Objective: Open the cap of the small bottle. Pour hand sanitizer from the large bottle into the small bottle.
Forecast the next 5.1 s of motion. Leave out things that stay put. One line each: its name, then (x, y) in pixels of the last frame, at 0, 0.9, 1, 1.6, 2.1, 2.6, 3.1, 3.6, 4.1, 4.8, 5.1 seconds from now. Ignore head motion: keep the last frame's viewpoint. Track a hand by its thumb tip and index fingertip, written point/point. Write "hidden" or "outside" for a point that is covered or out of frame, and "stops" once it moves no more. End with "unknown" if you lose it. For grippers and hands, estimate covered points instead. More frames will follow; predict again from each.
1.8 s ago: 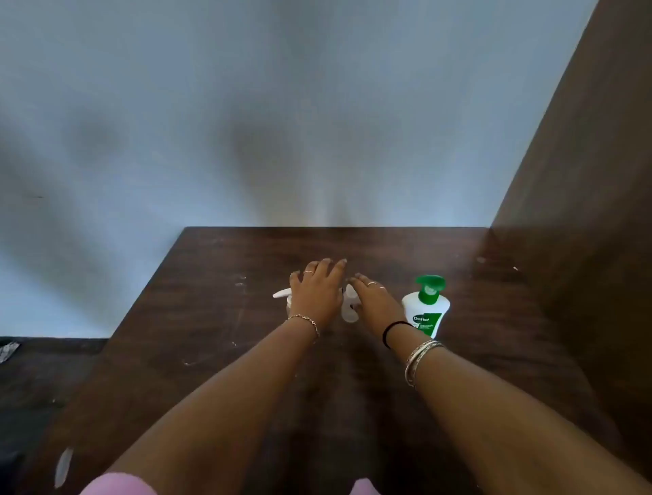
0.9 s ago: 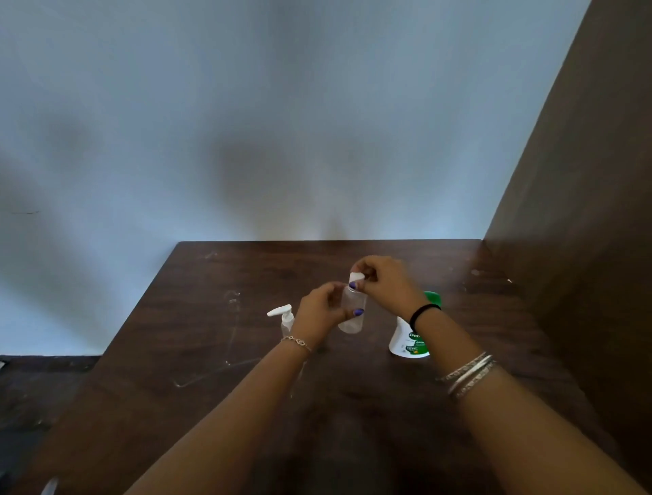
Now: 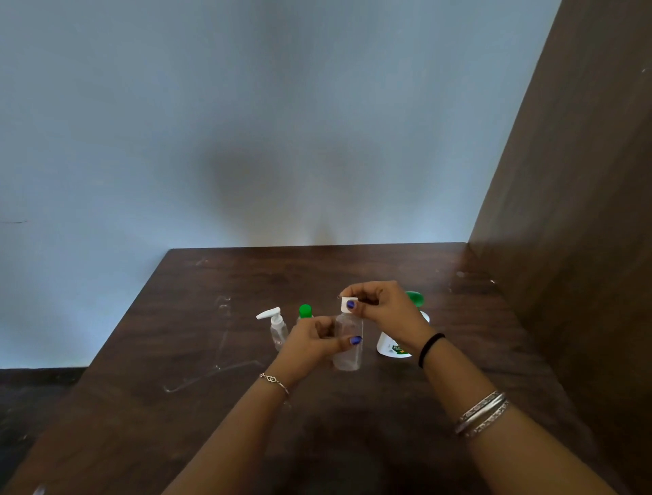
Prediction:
small clear plastic bottle: (348, 342) (348, 331) (348, 331) (347, 333) (344, 342) (338, 337) (347, 341) (360, 319) (374, 313) stops
small white bottle cap: (348, 304) (347, 289) (347, 290) (347, 290) (357, 283) (391, 362) (416, 379) stops
left hand: (357, 340)/(355, 331) (357, 330)/(358, 318) (360, 331)/(358, 321) (354, 331)/(356, 319) (349, 342)/(354, 325) (349, 345)/(346, 322) (354, 349)/(353, 323) (368, 335)/(358, 303) (383, 328)/(376, 298) stops
right hand: (345, 303)/(339, 295) (352, 278)/(344, 264) (345, 281)/(342, 268) (348, 270)/(333, 265) (359, 277)/(340, 274) (389, 366)/(384, 364) (411, 384)/(409, 374) (442, 276)/(425, 287) (400, 287)/(399, 304) (398, 292)/(398, 302) (399, 296)/(402, 303)

